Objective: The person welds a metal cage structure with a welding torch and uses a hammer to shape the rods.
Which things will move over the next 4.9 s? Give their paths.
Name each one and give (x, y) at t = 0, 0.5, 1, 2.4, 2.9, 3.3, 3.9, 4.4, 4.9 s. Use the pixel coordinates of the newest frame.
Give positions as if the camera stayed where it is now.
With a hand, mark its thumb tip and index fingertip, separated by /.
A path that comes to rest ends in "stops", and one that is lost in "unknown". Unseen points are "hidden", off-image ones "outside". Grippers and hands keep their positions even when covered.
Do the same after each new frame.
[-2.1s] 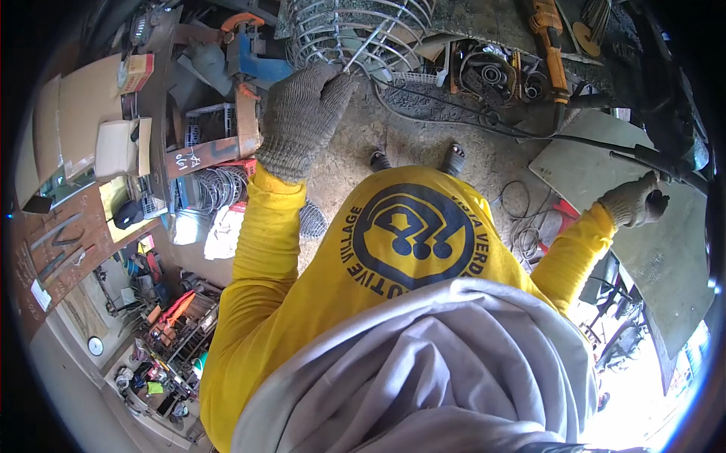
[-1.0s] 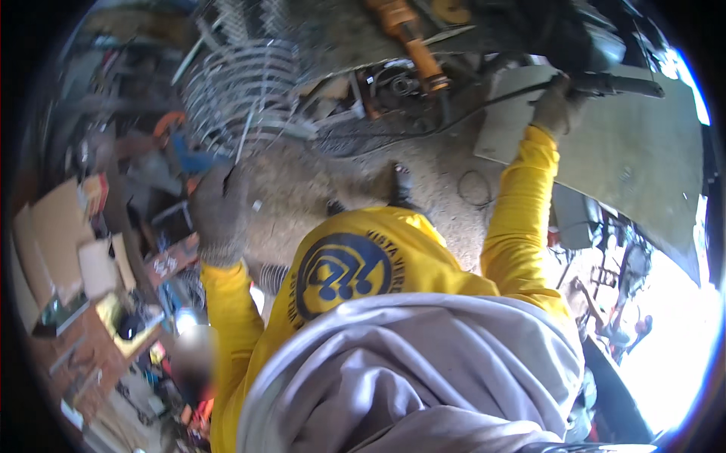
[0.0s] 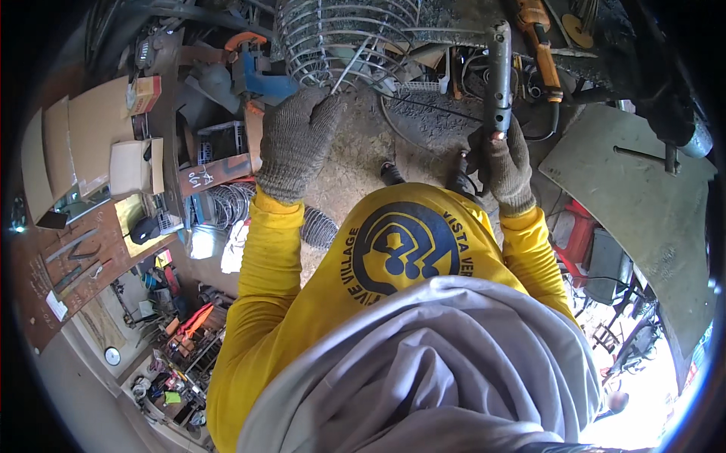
welding torch (electrode holder): (498, 91) (467, 88) (464, 87) (473, 91) (466, 90) (461, 89) (474, 94) (467, 91) (463, 92)
metal rod cage: (344, 34) (343, 43) (342, 43) (347, 46) (341, 47) (336, 48) (348, 49) stops
left hand: (340, 104)/(327, 98) (335, 105)/(323, 97) (336, 106)/(324, 98) (342, 106)/(331, 97) (328, 109)/(317, 99) (324, 108)/(309, 89) (346, 104)/(338, 95) (342, 107)/(330, 97) (331, 111)/(308, 81)
right hand: (490, 131)/(485, 114) (466, 125)/(458, 114) (464, 126)/(456, 116) (470, 129)/(460, 118) (466, 138)/(470, 120) (458, 138)/(460, 118) (463, 138)/(463, 119) (461, 132)/(465, 108) (455, 137)/(457, 116)

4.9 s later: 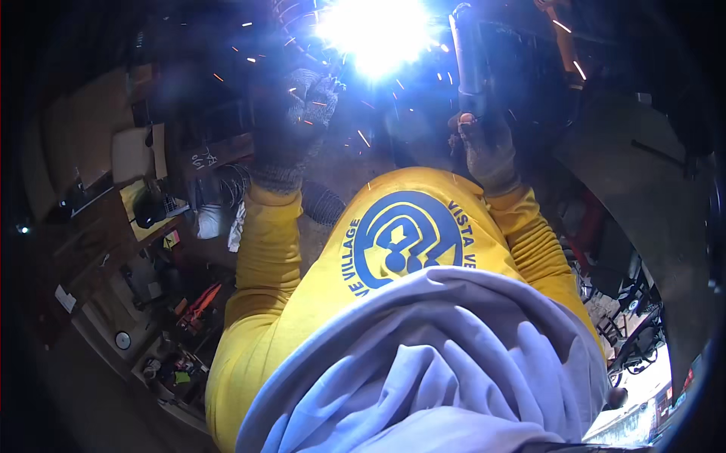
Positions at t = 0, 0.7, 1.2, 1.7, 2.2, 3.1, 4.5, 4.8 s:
welding torch (electrode holder): (468, 70) (476, 70) (466, 68) (462, 68) (484, 68) (463, 68) hidden hidden
metal rod cage: (335, 27) (338, 28) (337, 27) (335, 27) (334, 27) (333, 26) (332, 11) (345, 1)
left hand: (324, 92)/(298, 61) (335, 83)/(325, 81) (323, 90)/(311, 77) (324, 109)/(301, 91) (327, 91)/(327, 79) (333, 84)/(320, 76) (324, 85)/(319, 86) (325, 78)/(317, 77)
right hand: (460, 118)/(463, 96) (464, 120)/(475, 87) (460, 112)/(465, 85) (459, 117)/(464, 96) (457, 116)/(469, 87) (455, 113)/(458, 90) unknown

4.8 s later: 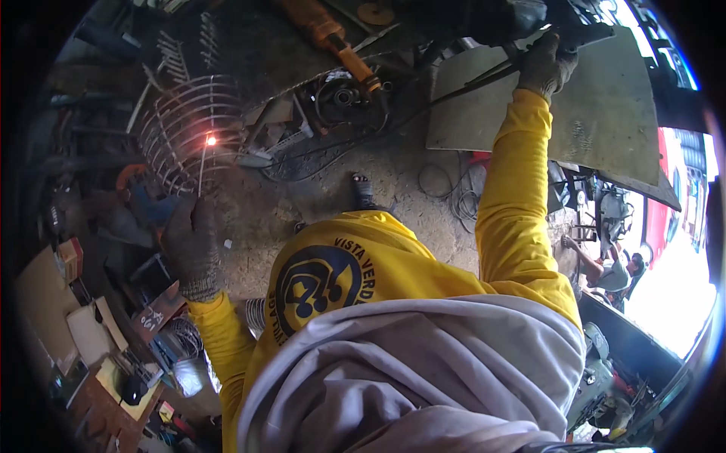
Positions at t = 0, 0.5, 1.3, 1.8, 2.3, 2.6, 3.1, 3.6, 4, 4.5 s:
welding torch (electrode holder): (573, 40) (529, 46) (476, 60) stops
metal rod cage: (193, 130) (190, 148) (195, 150) (196, 155) (196, 153) (197, 151) (195, 150) (195, 150) (198, 153) (199, 157)
left hand: (205, 198)/(200, 200) (213, 199)/(203, 197) (206, 209)/(194, 206) (208, 209)/(196, 205) (205, 214)/(197, 204) (207, 209)/(195, 206) (202, 213)/(193, 210) (204, 231)/(196, 226) (198, 229)/(187, 219) (203, 214)/(192, 204)
right hand: (551, 35)/(564, 44) (507, 43)/(531, 47) (259, 136)/(243, 138) (243, 172)/(236, 147) (239, 164)/(236, 151) (254, 146)/(238, 151) (271, 145)/(249, 158) (257, 146)/(238, 159) (254, 144)/(233, 156) (250, 150)/(230, 153)

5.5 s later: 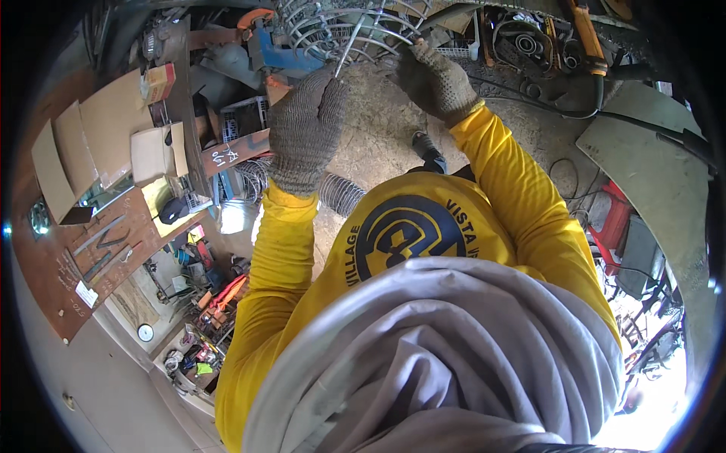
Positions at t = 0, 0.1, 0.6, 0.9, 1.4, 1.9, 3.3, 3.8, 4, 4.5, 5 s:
metal rod cage: (352, 20) (351, 21) (357, 17) (357, 16) (354, 16) (355, 15) (353, 22) (349, 20) (351, 17) (355, 31) (355, 36)
right hand: (422, 40)/(392, 35) (424, 41)/(391, 37) (428, 41)/(397, 41) (447, 46)/(413, 45) (431, 33)/(402, 43) (429, 33)/(400, 36) (420, 32)/(390, 30) (423, 34)/(392, 29) (413, 43)/(381, 41) (402, 41)/(381, 36) (403, 41)/(381, 38)

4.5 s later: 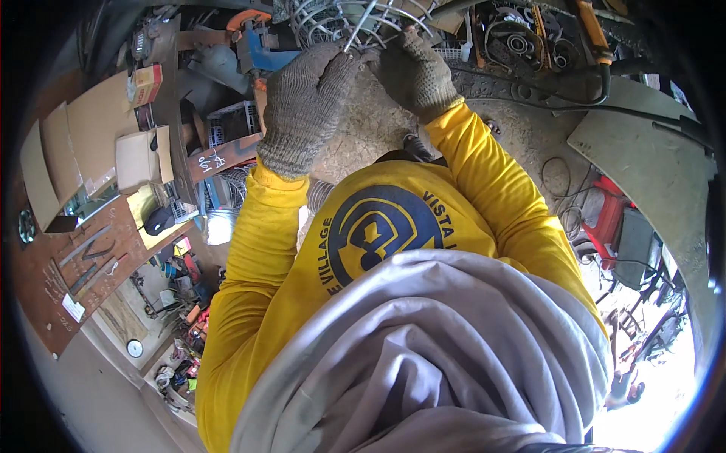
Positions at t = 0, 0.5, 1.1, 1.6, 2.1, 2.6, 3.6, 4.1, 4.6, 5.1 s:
metal rod cage: (361, 16) (360, 22) (358, 20) (358, 19) (357, 16) (358, 16) outside (361, 9) (362, 6) (359, 2)
right hand: (406, 30)/(385, 25) (407, 31)/(385, 27) (403, 35)/(401, 22) (436, 40)/(399, 34) (421, 38)/(390, 32) (424, 33)/(389, 29) (454, 36)/(422, 40) (433, 18)/(395, 17) (430, 20)/(392, 23) (515, 65)/(485, 62)

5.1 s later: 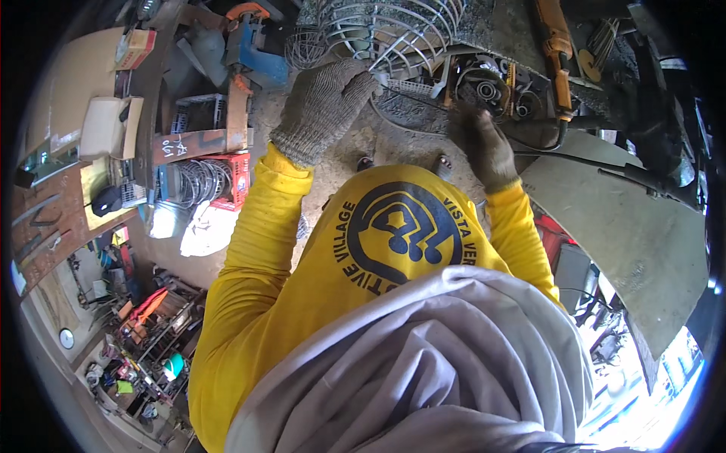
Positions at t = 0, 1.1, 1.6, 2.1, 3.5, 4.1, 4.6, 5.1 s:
welding torch (electrode holder): (651, 181) (659, 185) (677, 205) (651, 166) (481, 96) (473, 92) (483, 94) (492, 97)
metal rod cage: (391, 32) (393, 18) (396, 17) (391, 18) (389, 32) (387, 34) stops
left hand: (375, 83)/(370, 66) (368, 82)/(363, 69) (370, 81)/(364, 68) (370, 82)/(364, 69) (362, 85)/(357, 72) (359, 86)/(356, 72) (340, 99)/(336, 77) (357, 93)/(366, 74)
right hand: (491, 112)/(464, 105) (639, 166)/(636, 187) (660, 170)/(660, 182) (624, 187)/(607, 157) (467, 130)/(462, 112) (458, 129)/(460, 109) (453, 135)/(453, 119) (469, 128)/(466, 108)

